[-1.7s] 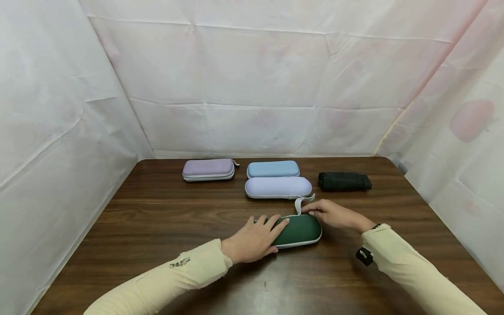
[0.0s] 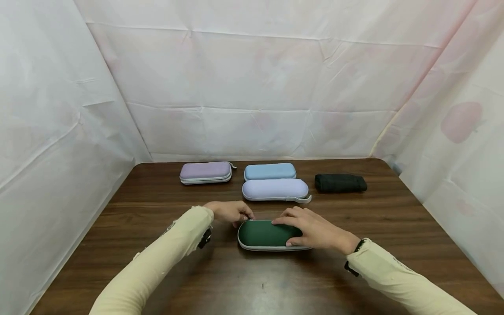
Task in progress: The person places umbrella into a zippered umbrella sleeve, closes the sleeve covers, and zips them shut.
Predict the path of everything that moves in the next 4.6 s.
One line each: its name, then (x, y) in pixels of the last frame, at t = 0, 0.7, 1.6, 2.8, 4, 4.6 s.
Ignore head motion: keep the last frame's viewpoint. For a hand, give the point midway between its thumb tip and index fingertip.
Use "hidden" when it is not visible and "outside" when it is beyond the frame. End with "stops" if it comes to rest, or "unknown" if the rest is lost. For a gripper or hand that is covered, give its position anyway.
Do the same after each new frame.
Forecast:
dark green zippered case: (275, 234) (275, 235) (275, 233) (280, 238) (278, 252) (277, 252)
left hand: (250, 223) (246, 222) (231, 230) (240, 231) (244, 228) (246, 218)
right hand: (278, 237) (279, 238) (277, 235) (277, 232) (274, 247) (275, 247)

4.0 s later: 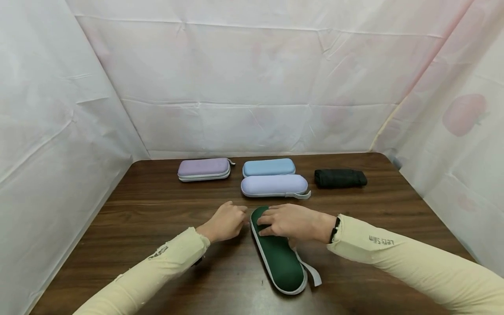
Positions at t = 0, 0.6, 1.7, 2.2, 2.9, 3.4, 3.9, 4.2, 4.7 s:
dark green zippered case: (277, 249) (277, 249) (266, 249) (269, 241) (274, 231) (275, 232) (276, 231) (278, 232) (280, 228)
left hand: (243, 226) (245, 216) (242, 238) (238, 239) (228, 236) (236, 250) (246, 252) (237, 243) (247, 230)
right hand: (273, 244) (274, 245) (273, 241) (280, 232) (284, 229) (284, 230) (283, 230) (294, 232) (305, 226)

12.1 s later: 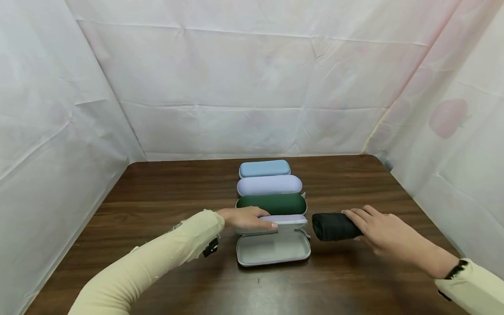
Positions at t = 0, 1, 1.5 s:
black folded umbrella: (343, 226) (277, 252) (275, 252)
right hand: (349, 226) (284, 248) (280, 248)

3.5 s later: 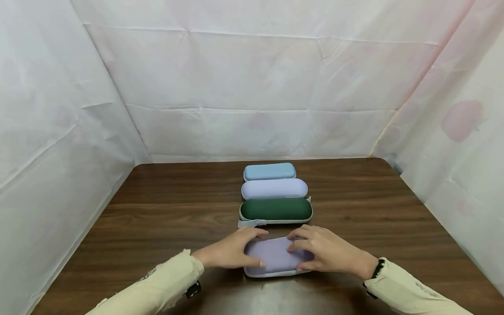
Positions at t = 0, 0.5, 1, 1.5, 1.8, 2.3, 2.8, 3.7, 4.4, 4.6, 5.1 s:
mauve rectangular zippered case: (279, 256) (279, 256) (279, 257) (278, 257) (278, 257) (280, 257) (282, 260) (283, 264) (282, 269) (281, 269) (277, 271)
left hand: (265, 250) (249, 244) (244, 245) (236, 248) (234, 252) (235, 257) (239, 259) (242, 256) (246, 254) (247, 253) (251, 256)
right hand: (292, 264) (293, 264) (289, 265) (282, 262) (281, 262) (280, 261) (279, 263) (277, 262) (277, 260) (278, 262) (280, 270)

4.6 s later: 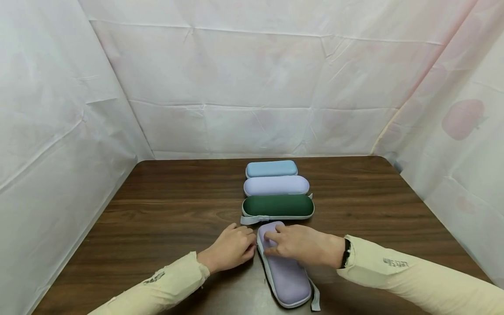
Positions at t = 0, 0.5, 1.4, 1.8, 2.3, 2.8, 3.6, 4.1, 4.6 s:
mauve rectangular zippered case: (283, 264) (279, 266) (273, 268) (273, 263) (280, 256) (283, 254) stops
left hand: (250, 249) (253, 251) (255, 251) (254, 248) (245, 245) (241, 248) (239, 263) (245, 271) (252, 276)

